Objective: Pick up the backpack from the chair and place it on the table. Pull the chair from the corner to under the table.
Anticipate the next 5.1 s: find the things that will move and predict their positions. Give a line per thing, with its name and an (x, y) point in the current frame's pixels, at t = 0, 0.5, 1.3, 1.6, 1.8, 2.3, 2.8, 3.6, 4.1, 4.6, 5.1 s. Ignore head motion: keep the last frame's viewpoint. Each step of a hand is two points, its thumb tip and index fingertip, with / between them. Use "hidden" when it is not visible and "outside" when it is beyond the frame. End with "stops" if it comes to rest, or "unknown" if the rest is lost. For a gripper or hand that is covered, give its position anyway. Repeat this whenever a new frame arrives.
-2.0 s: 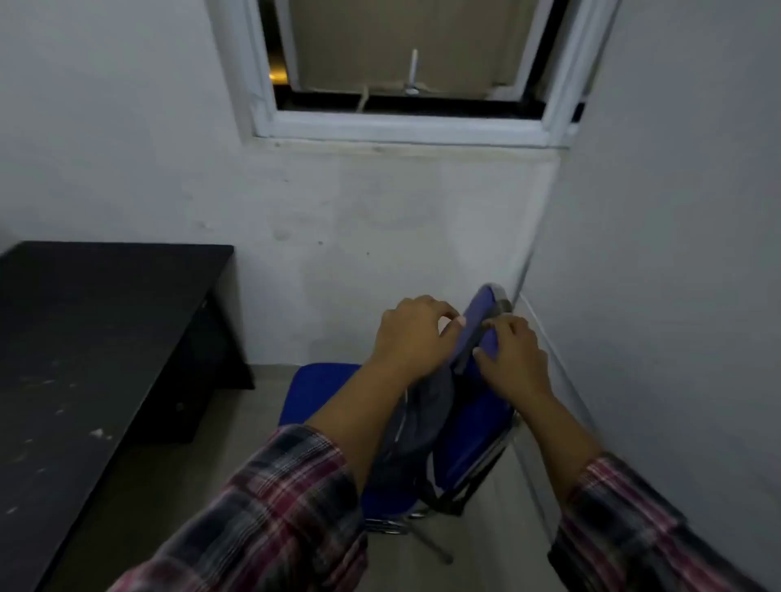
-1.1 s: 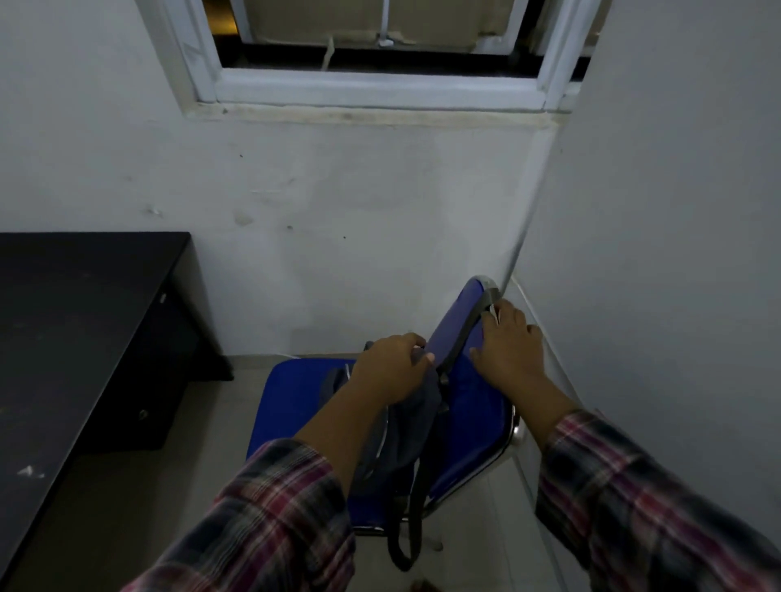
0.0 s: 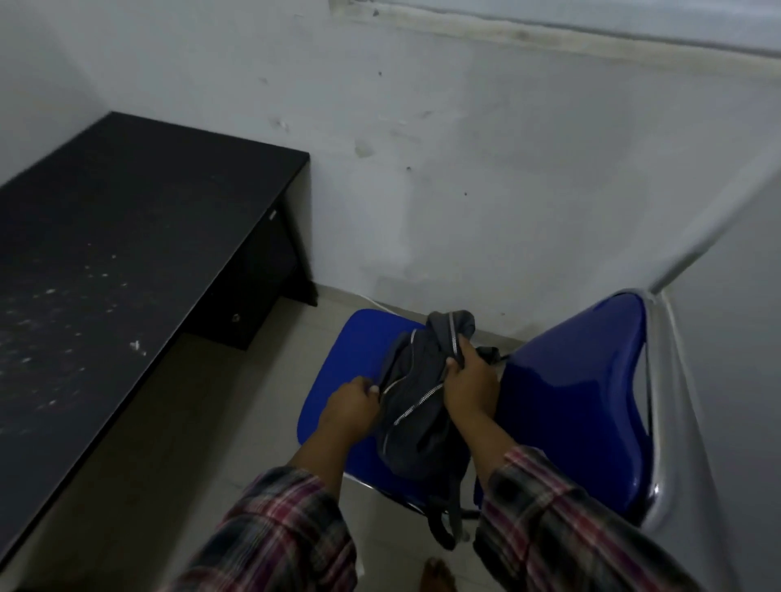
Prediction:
dark gray backpack: (423, 397) (353, 343) (86, 92) (3, 26) (17, 40) (149, 131) (165, 144) (177, 147) stops
blue chair with metal frame: (500, 421) (500, 421) (500, 421) (500, 421) (500, 421) (500, 421) (500, 421) (500, 421) (460, 415) (468, 495) (464, 561)
left hand: (373, 386)/(366, 383) (300, 377)/(328, 399) (94, 181)/(148, 167) (26, 113)/(41, 90) (20, 116)/(23, 93) (119, 163)/(90, 165) (143, 172)/(106, 181) (375, 258)/(368, 244) (630, 529)/(594, 410) outside/(627, 567) outside
right hand: (453, 358)/(460, 331) (373, 269)/(381, 242) outside outside outside (217, 126)/(233, 116) (241, 158)/(260, 157) (484, 252)/(504, 238) (628, 356)/(666, 306) (692, 513)/(746, 474) outside

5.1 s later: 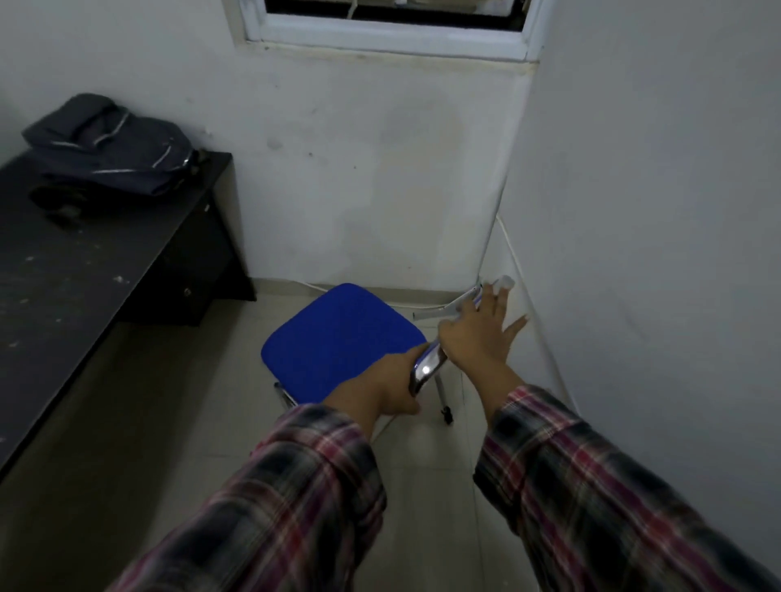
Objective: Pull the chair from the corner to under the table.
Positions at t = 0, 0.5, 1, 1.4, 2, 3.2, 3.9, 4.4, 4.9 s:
blue chair with metal frame: (381, 352) (368, 392) (297, 452) (277, 453) (256, 400) (199, 372) (191, 375) (158, 392) (143, 394)
left hand: (416, 410)/(425, 339) (343, 497)/(369, 432) outside/(309, 576) (336, 553)/(313, 488) (317, 377)/(291, 360) (192, 333)/(169, 359) (189, 290)/(176, 324) (121, 296)/(65, 314) (82, 307)/(60, 352)
right hand: (448, 323)/(461, 303) (398, 414)/(420, 423) (341, 521)/(338, 502) (324, 461)/(348, 402) (296, 342)/(295, 318) (241, 284)/(230, 279) (214, 249)/(203, 252) (142, 259)/(139, 266) (105, 271)/(114, 273)

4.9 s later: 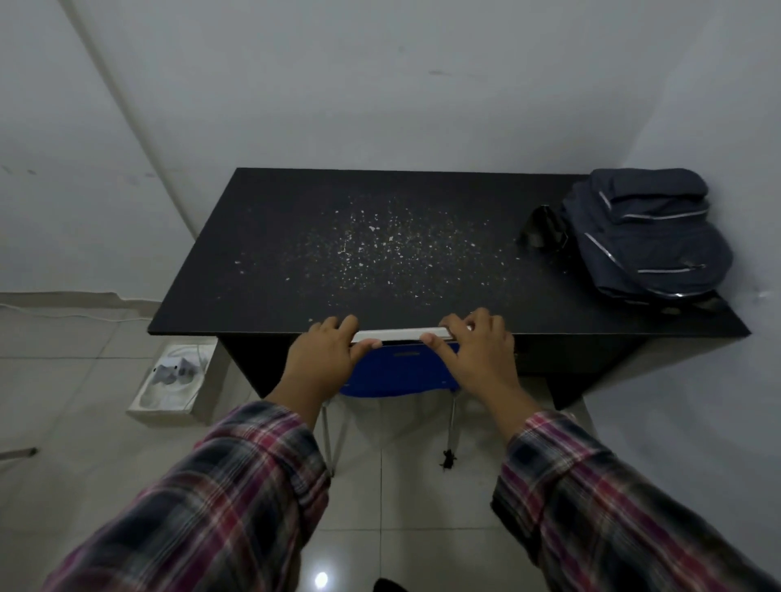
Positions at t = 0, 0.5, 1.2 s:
blue chair with metal frame: (397, 369) (387, 390) (385, 369)
left hand: (377, 339)/(351, 334) (360, 363)/(357, 344) (355, 336)/(348, 330)
right hand: (429, 332)/(446, 329) (417, 359)/(428, 347) (412, 344)/(425, 327)

